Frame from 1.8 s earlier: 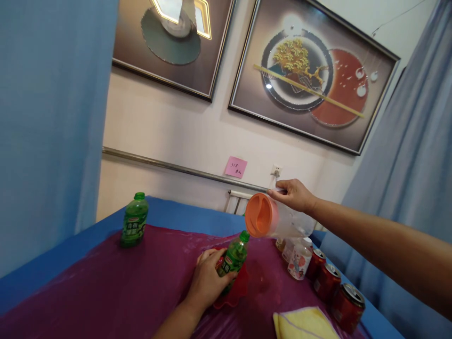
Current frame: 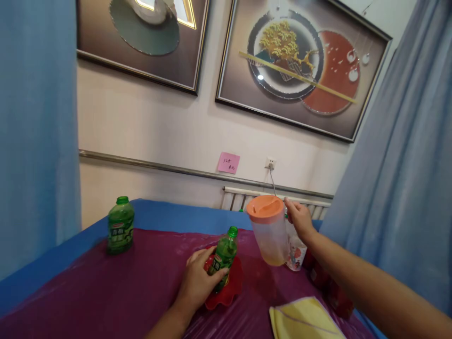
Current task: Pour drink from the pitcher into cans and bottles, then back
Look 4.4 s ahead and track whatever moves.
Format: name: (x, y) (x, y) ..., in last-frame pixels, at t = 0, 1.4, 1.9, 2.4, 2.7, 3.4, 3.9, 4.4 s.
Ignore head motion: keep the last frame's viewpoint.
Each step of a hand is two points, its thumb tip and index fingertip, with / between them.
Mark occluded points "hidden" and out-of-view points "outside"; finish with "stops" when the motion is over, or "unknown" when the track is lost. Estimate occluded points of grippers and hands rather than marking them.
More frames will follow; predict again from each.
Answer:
clear pitcher with orange lid: (270, 229) (271, 238) stops
small green plastic bottle: (224, 257) (215, 243) (222, 249) (225, 255) (232, 257) (314, 262) (313, 260) (316, 259)
left hand: (222, 268)/(216, 248) (217, 251)/(204, 237) (225, 257)/(212, 241) (227, 265)/(216, 244) (229, 270)/(221, 247) (228, 256)/(221, 242) stops
right hand: (285, 199)/(291, 214) (258, 288)/(253, 290) (259, 287)/(254, 287) (247, 286)/(246, 259) (233, 269)/(240, 235) (310, 257)/(321, 246) (307, 250)/(320, 244) (313, 252)/(330, 242)

